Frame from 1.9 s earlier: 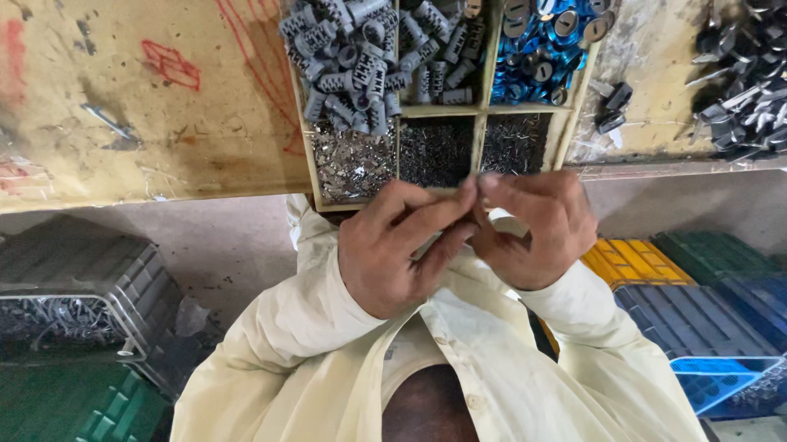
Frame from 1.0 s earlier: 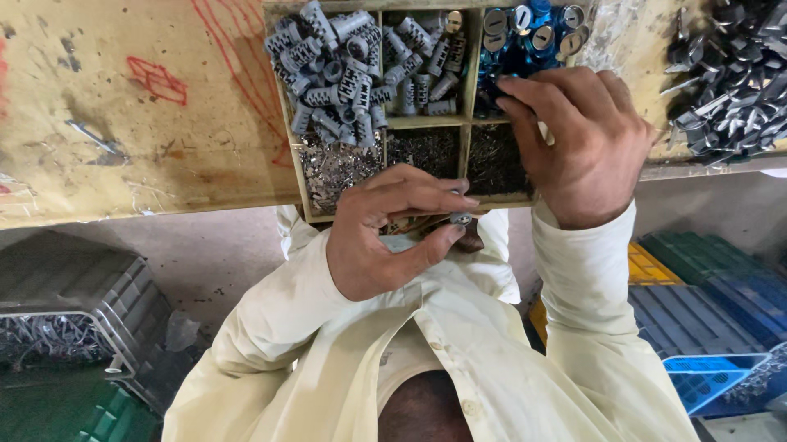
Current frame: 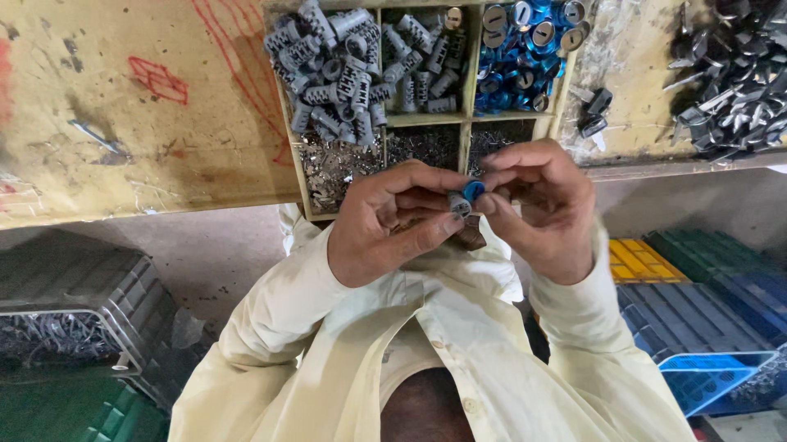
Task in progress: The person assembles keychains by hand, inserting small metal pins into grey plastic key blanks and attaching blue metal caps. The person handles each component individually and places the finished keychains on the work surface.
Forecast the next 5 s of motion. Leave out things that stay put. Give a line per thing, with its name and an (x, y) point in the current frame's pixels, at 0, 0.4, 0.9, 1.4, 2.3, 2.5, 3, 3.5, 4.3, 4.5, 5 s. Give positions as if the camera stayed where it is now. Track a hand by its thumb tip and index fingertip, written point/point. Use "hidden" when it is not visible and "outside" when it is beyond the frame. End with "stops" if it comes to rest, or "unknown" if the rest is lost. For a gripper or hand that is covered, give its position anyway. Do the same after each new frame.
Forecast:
grey lock cylinder: (459, 205) (463, 199) (481, 248) (472, 220) (588, 116) (616, 50) stops
blue metal cap: (473, 192) (476, 203) (495, 252) (490, 223) (602, 126) (610, 69) stops
black-headed keys on a ring: (594, 114) (594, 114) (594, 114) (530, 225) (627, 144) (591, 88) (588, 101) stops
tiny metal shutter piece: hidden hidden hidden hidden hidden hidden (346, 190) (355, 190) (408, 181) (445, 209) (438, 215)
left hand: (447, 225)/(463, 183) (447, 218)/(454, 180) (476, 273)/(493, 236) (471, 237)/(487, 211) (384, 225)/(377, 191) (354, 190)/(349, 183) (340, 198)/(329, 183) (344, 201)/(340, 186) (398, 193)/(400, 166) (426, 219)/(435, 203) (421, 222)/(426, 204)
right hand: (487, 196)/(498, 159) (490, 208)/(498, 194) (509, 199)/(517, 178) (544, 232)/(559, 202) (610, 143)/(623, 137) (603, 120)/(603, 105) (409, 181)/(410, 169) (424, 187)/(421, 179) (459, 195)/(460, 189) (463, 206)/(467, 201) (450, 217)/(457, 207)

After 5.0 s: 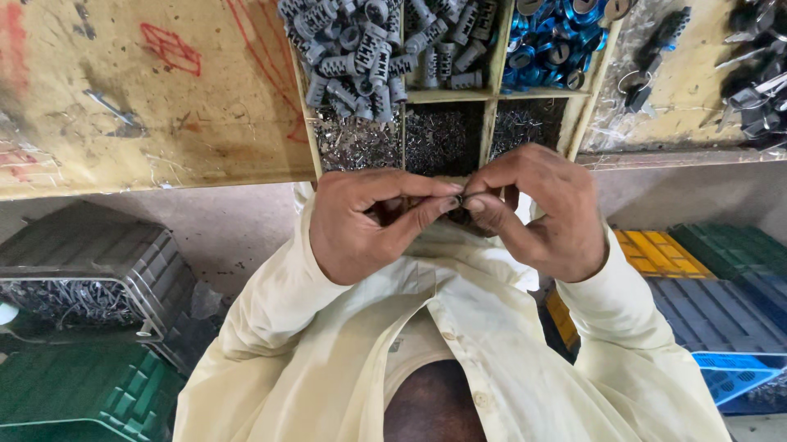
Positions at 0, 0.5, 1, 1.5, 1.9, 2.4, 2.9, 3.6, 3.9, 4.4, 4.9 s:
grey lock cylinder: (445, 59) (445, 59) (445, 59) (445, 59) (445, 59) (445, 59) (461, 67) (460, 200) (459, 174) (435, 183) (496, 205)
tiny metal shutter piece: (460, 199) (474, 198) (488, 196) (504, 195) (487, 186) (458, 208) (404, 196) (449, 199) hidden hidden hidden
left hand: (441, 206)/(447, 187) (503, 328)/(529, 320) (642, 353)/(695, 356) (487, 209)/(498, 191) (465, 194)/(483, 189) (448, 218)/(453, 204) (395, 200)/(392, 187) (444, 217)/(428, 199) (447, 206)/(440, 178) (433, 217)/(442, 195) (479, 227)/(502, 198)
right hand: (472, 202)/(481, 192) (515, 151)/(526, 149) (523, 149)/(532, 148) (535, 201)/(560, 196) (496, 186)/(519, 188) (457, 208)/(473, 210) (461, 66)/(464, 54) (476, 201)/(475, 188) (479, 189)/(484, 172) (514, 120)/(524, 115) (543, 74)/(555, 57)

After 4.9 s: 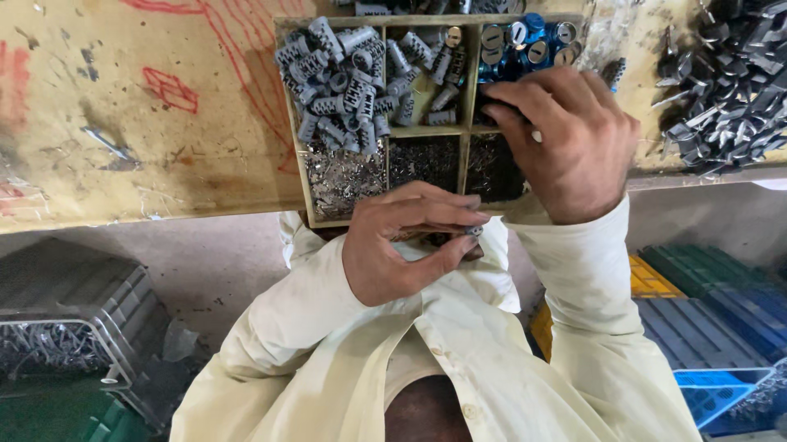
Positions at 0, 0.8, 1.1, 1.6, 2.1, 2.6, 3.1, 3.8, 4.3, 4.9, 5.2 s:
grey lock cylinder: (617, 70) (617, 70) (617, 70) (617, 70) (459, 191) (413, 167) (402, 175) hidden hidden hidden hidden
blue metal cap: (612, 87) (612, 87) (612, 87) (612, 87) (469, 204) (422, 186) (413, 184) hidden hidden hidden hidden
black-headed keys on a ring: (589, 115) (589, 115) (589, 115) (589, 115) (491, 233) (444, 224) (439, 214) hidden hidden hidden hidden
grey lock cylinder: (472, 228) (448, 211) (444, 238) (481, 246) (456, 240) (417, 239) (413, 225) hidden hidden hidden hidden
blue metal cap: hidden (465, 219) (457, 247) (505, 250) (479, 246) (435, 244) (428, 228) hidden hidden hidden hidden
tiny metal shutter piece: hidden hidden hidden hidden hidden hidden hidden hidden (360, 219) (398, 227) (418, 231)
left hand: (458, 245)/(476, 218) (439, 238)/(452, 204) (446, 263)/(461, 235) (489, 259)/(505, 235) (462, 256)/(478, 234) (423, 246)/(433, 240) (423, 246)/(424, 231) (345, 214)/(343, 203) (354, 229)/(336, 225) (366, 210)/(366, 195) (394, 236)/(402, 219)
right hand: (503, 114)/(511, 102) (476, 224)/(487, 208) (476, 251)/(480, 241) (594, 156)/(649, 129) (510, 246)/(540, 225) (451, 273)/(486, 230) (455, 231)/(473, 214) (419, 196)/(420, 188) (426, 211)/(427, 198) (441, 214)/(445, 200) (461, 222)/(464, 211)

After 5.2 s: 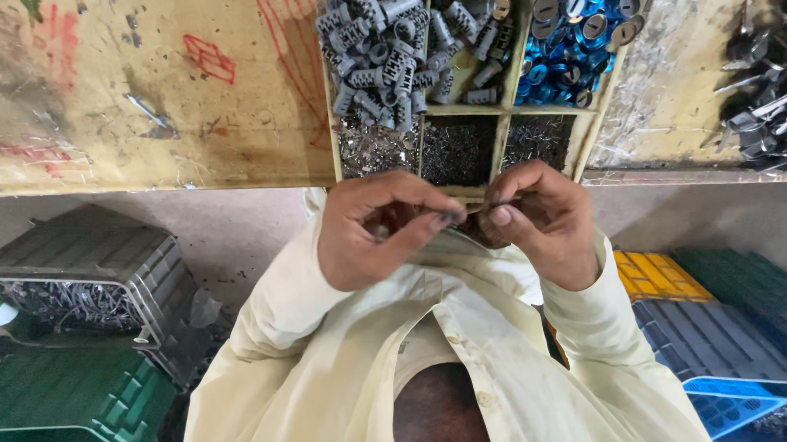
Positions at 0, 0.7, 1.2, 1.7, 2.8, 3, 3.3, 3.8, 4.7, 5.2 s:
grey lock cylinder: hidden hidden hidden hidden hidden hidden hidden (447, 67) (466, 220) (488, 226)
tiny metal shutter piece: (456, 217) (480, 208) (465, 206) (492, 213) (507, 194) (504, 192) (484, 213) (423, 204) (455, 216) hidden
left hand: (430, 221)/(440, 204) (468, 212)/(478, 186) (459, 218)/(463, 201) (480, 224)/(483, 208) (490, 197)/(505, 203) (487, 195)/(506, 197) (471, 220)/(474, 204) (412, 213)/(411, 193) (452, 234)/(437, 212) (472, 246)/(482, 213)
right hand: (500, 211)/(503, 200) (492, 212)/(491, 205) (522, 156)/(541, 149) (563, 176)/(574, 169) (517, 197)/(539, 200) (510, 196)/(534, 198) (483, 214)/(522, 206) (464, 84)/(460, 53) (483, 213)/(481, 205) (464, 238)/(500, 237)

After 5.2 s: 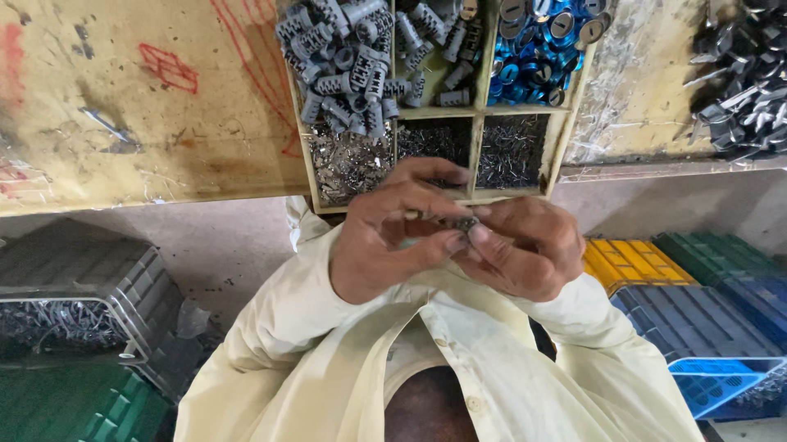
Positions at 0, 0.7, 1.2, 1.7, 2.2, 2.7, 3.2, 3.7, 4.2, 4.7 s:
grey lock cylinder: (465, 225) (459, 199) (462, 215) (455, 239) (468, 228) (470, 216) (444, 244) (517, 186) (605, 115) (605, 115)
blue metal cap: hidden (535, 105) (477, 202) (469, 248) (486, 234) (486, 221) (523, 186) (565, 146) (613, 102) (613, 102)
black-headed keys on a ring: hidden hidden hidden hidden (744, 67) (529, 191) (471, 241) (629, 82) stops
left hand: (450, 246)/(458, 212) (450, 220)/(463, 180) (449, 226)/(468, 201) (470, 268)/(471, 232) (479, 246)/(493, 219) (475, 227)/(488, 207) (460, 250)/(466, 236) (365, 188)/(358, 175) (362, 193)/(341, 195) (341, 196)/(357, 176)
right hand: (442, 237)/(476, 235) (552, 114)/(561, 101) (492, 206)/(493, 181) (491, 256)/(485, 244) (738, 79)/(774, 55) (551, 213)/(582, 200) (479, 241)/(510, 215) (580, 124)/(584, 123) (443, 178)/(442, 170) (441, 188)/(442, 176)

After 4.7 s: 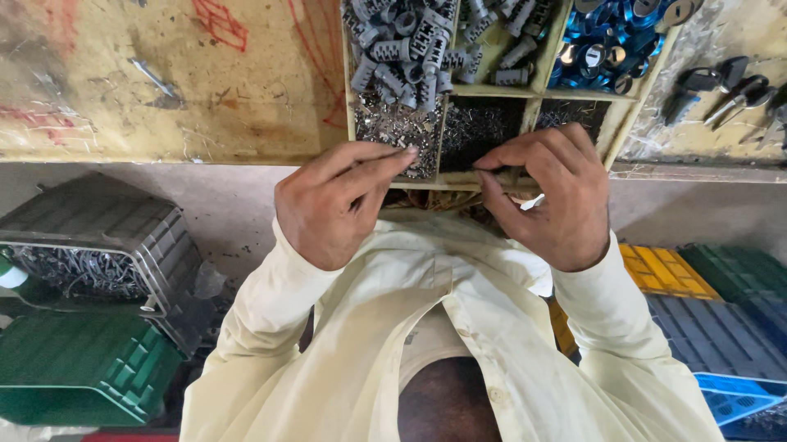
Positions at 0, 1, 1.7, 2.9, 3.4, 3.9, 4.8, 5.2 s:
grey lock cylinder: hidden hidden hidden hidden hidden outside (487, 196) (503, 196)
tiny metal shutter piece: (412, 151) (496, 207) (500, 214) (522, 201) (442, 206) (443, 184) (473, 190) hidden
left hand: (387, 173)/(407, 153) (483, 209)/(489, 187) (485, 229)/(491, 211) (509, 205)/(518, 201) (432, 221)/(445, 217) (433, 192)/(428, 172) (470, 202)/(456, 188) (471, 211)/(479, 206)
right hand: (488, 175)/(493, 163) (513, 214)/(518, 196) (572, 163)/(582, 159) (513, 208)/(552, 201) (461, 218)/(462, 206) (518, 17)/outside (498, 199)/(503, 176) (488, 217)/(498, 199)

